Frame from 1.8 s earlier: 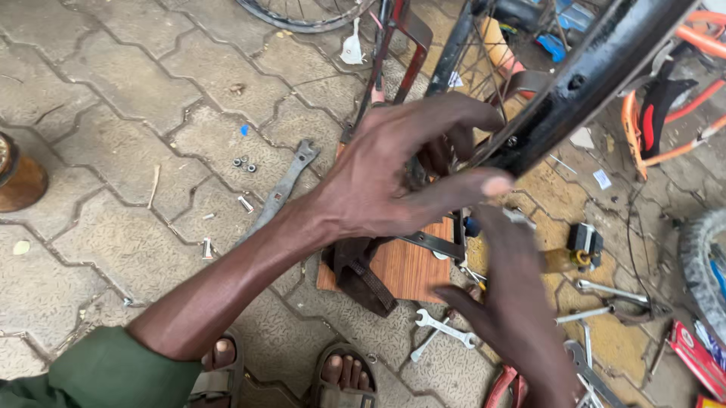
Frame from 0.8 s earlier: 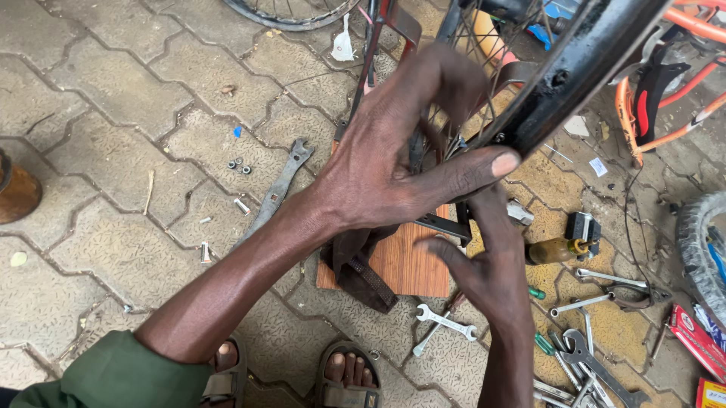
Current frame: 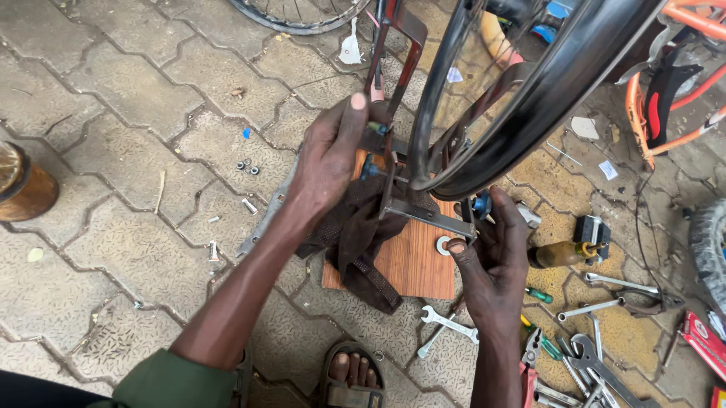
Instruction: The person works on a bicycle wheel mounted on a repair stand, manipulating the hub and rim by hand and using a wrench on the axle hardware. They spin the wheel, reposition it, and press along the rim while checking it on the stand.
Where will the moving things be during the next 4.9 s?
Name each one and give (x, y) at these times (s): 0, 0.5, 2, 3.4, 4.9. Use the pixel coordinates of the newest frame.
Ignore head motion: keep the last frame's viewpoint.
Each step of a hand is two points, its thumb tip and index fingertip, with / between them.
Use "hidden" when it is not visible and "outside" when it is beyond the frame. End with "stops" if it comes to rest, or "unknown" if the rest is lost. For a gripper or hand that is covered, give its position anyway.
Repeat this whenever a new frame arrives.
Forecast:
black bicycle wheel: (528, 74) (522, 69) (502, 15) (493, 42) (518, 52)
left hand: (368, 107)/(390, 122) (339, 96)/(363, 138) (578, 66)/outside (346, 51)/(355, 122) (375, 111)/(374, 129)
right hand: (450, 243)/(496, 194) (448, 238)/(490, 192) (447, 235)/(488, 188) (443, 233)/(486, 187) (424, 256)/(448, 224)

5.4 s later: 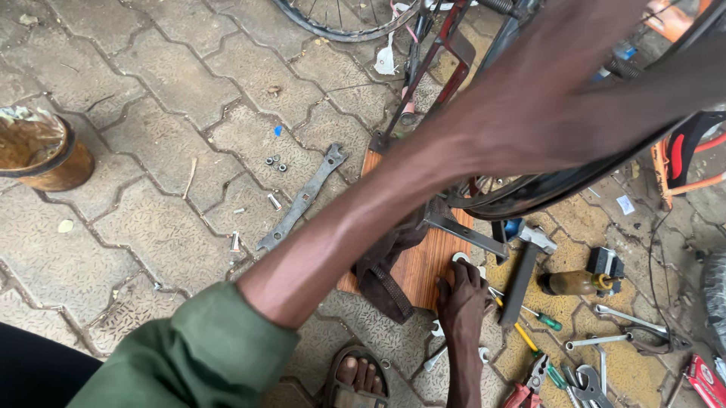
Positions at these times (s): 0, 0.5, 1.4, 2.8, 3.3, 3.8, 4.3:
black bicycle wheel: (579, 96) (570, 97) (608, 89) (705, 46) (672, 50) (654, 47) (644, 50)
round silver spoke key: (461, 260) (460, 261) (461, 263) (484, 265) (641, 219) outside outside
left hand: (625, 93)/outside (476, 106)/(479, 129) (579, 174)/(553, 162) (659, 118)/(600, 109) (531, 211)/(511, 203) (525, 205)/(514, 203) (515, 205)/(508, 200)
right hand: (439, 280)/(454, 262) (442, 274)/(463, 263) (445, 274)/(459, 266) (476, 269)/(478, 271) (604, 227)/(622, 225) (665, 152)/outside (646, 138)/outside

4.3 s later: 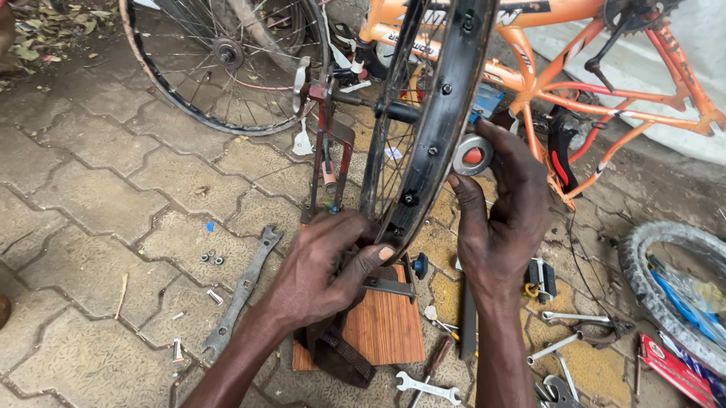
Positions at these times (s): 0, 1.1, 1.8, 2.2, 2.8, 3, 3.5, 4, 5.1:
black bicycle wheel: (429, 119) (422, 98) (423, 98) (425, 101) (420, 97) (420, 100) (421, 103) (424, 105) (425, 108)
round silver spoke key: (472, 155) hidden (478, 94) (420, 104) (416, 96) (415, 93) hidden hidden hidden
left hand: (382, 250)/(380, 246) (388, 220)/(384, 209) (395, 211)/(382, 157) (404, 198)/(395, 130) (399, 198)/(390, 130) (397, 201)/(391, 139) (408, 171)/(392, 107) (412, 155)/(413, 129) (383, 229)/(381, 206)
right hand: (451, 178)/(497, 137) (424, 52)/(457, 64) (449, 107)/(476, 90) (420, 101)/(422, 73) (408, 95)/(431, 81) (411, 116)/(431, 73) (447, 124)/(463, 105) (424, 104)/(455, 102) (469, 86)/(435, 86)

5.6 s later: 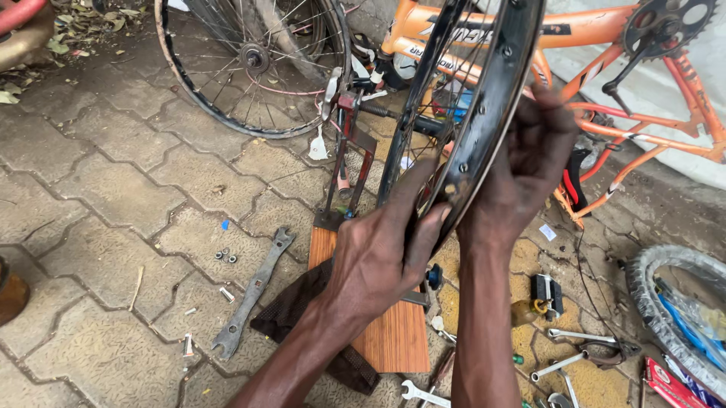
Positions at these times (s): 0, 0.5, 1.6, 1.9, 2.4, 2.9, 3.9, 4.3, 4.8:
black bicycle wheel: (463, 125) (468, 130) (460, 139) (458, 146) (458, 147) (457, 145) (463, 122) (461, 122) (461, 128)
left hand: (433, 209)/(426, 161) (447, 205)/(441, 144) (355, 247)/(355, 231) (334, 252)/(340, 243) (281, 227)/(310, 273) (283, 226)/(306, 274) (437, 213)/(434, 202) (429, 209)/(433, 209) (448, 196)/(441, 178)
right hand: (479, 122)/(509, 105) (478, 114)/(492, 97) (451, 159)/(490, 124) (446, 155)/(487, 122) (441, 154)/(487, 121) (444, 151)/(490, 114) (460, 123)/(477, 87) (456, 120)/(491, 83) (494, 113)/(496, 119)

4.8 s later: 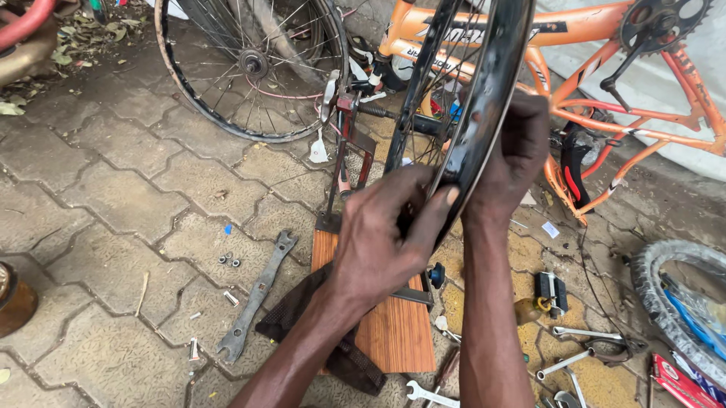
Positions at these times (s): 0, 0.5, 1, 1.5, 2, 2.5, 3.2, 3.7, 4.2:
round silver spoke key: hidden (449, 108) (458, 103) (454, 118) (451, 134) hidden hidden hidden (456, 108)
left hand: (447, 192)/(439, 174) (440, 209)/(430, 152) (441, 208)/(431, 150) (443, 208)/(433, 152) (424, 231)/(428, 177) (427, 213)/(430, 158) (424, 214)/(427, 161) (446, 201)/(430, 140) (445, 204)/(437, 145)
right hand: (490, 110)/(493, 116) (457, 124)/(456, 96) (449, 109)/(477, 90) (451, 130)/(474, 95) (495, 153)/(473, 129) (453, 132)/(486, 116) (443, 135)/(483, 135) (482, 143)/(511, 128) (460, 117)/(476, 90)

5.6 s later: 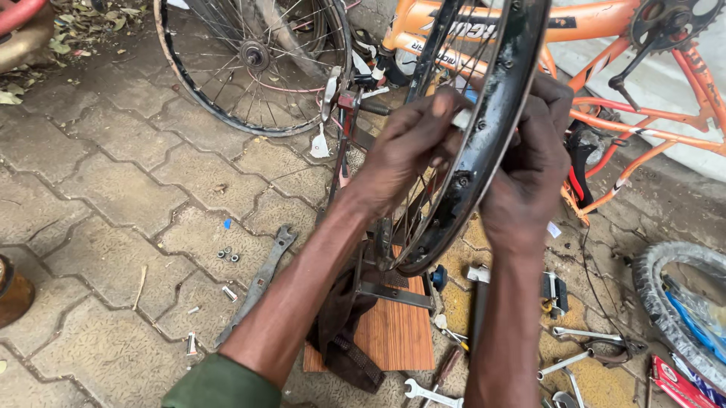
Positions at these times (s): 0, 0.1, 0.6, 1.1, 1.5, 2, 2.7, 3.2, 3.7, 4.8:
round silver spoke key: (463, 119) (462, 119) (458, 121) (462, 90) hidden hidden (519, 113) hidden hidden hidden
left hand: (444, 98)/(465, 136) (451, 94)/(471, 137) (425, 227)/(431, 204) (441, 205)/(442, 186) (454, 175)/(444, 132) (462, 167)/(466, 133) (456, 166)/(464, 133) (460, 163)/(465, 128) (454, 163)/(460, 105) (454, 179)/(460, 130)
right hand: (450, 134)/(480, 100) (456, 141)/(473, 92) (464, 120)/(472, 96) (459, 110)/(485, 74) (501, 110)/(523, 81) (477, 105)/(492, 79) (496, 140)/(507, 121) (495, 114)/(477, 103) (491, 91)/(509, 96) (453, 139)/(458, 99)

